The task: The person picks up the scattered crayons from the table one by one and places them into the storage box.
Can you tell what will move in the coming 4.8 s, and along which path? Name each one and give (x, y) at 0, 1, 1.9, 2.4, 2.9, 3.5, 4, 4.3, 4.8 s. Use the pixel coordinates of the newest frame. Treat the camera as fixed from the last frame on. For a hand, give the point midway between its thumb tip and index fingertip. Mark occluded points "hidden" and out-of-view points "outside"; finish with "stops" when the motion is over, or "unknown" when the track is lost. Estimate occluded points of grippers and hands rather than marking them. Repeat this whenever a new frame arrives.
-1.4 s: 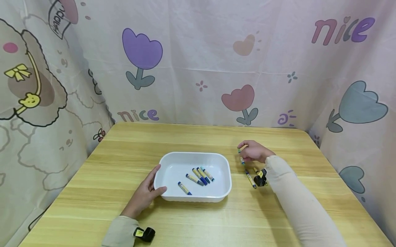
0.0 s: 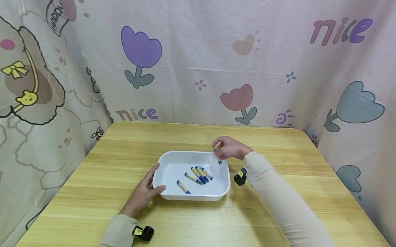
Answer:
green crayon with yellow wrapper: (217, 156) (201, 173) stops
right hand: (209, 152) (195, 158) (216, 152) (230, 153) (243, 158) (249, 168) (250, 169) (249, 165) (245, 163)

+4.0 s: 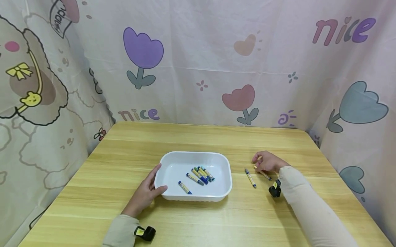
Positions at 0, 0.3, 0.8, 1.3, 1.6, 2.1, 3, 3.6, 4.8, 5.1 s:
yellow crayon with yellow wrapper: (263, 174) (260, 172) (255, 169) (248, 165) (243, 163) (234, 158) (216, 157) (203, 165) (185, 182) (185, 182)
right hand: (252, 169) (251, 166) (247, 163) (242, 159) (237, 155) (226, 150) (208, 151) (193, 158) (212, 155) (227, 153)

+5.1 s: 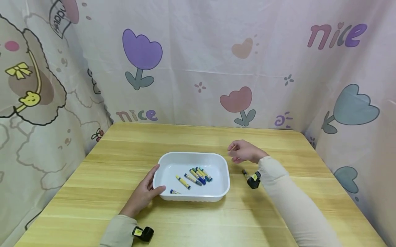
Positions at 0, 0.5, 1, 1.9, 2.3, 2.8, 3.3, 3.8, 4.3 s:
gray crayon with yellow wrapper: (245, 174) (245, 174) (248, 179) (242, 169) (236, 163) (227, 159) (219, 160) (215, 164) (212, 173)
right hand: (225, 154) (242, 162) (240, 174) (236, 164) (230, 158) (221, 154) (212, 155) (208, 157) (216, 152)

